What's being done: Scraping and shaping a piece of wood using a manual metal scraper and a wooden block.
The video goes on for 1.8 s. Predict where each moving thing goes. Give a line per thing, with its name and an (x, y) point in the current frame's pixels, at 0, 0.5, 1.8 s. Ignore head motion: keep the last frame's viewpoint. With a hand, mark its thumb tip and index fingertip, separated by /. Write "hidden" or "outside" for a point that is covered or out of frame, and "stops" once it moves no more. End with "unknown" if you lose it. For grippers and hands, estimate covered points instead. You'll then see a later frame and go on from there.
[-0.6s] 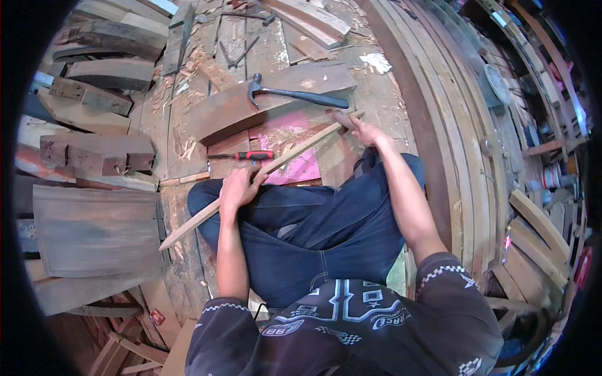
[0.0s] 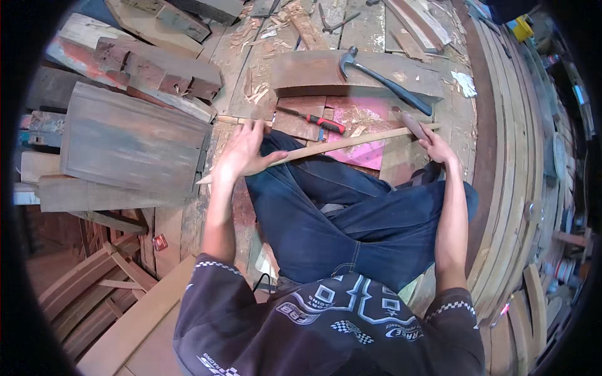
long thin wooden stick: (320, 149) (338, 152) (393, 153)
flat metal scraper blade: (414, 126) (407, 127) (396, 137)
left hand: (282, 147)/(265, 125) (273, 180)/(255, 178) (329, 166)/(325, 154)
right hand: (419, 141)/(419, 122) (415, 145)/(418, 123) (404, 154)/(404, 146)

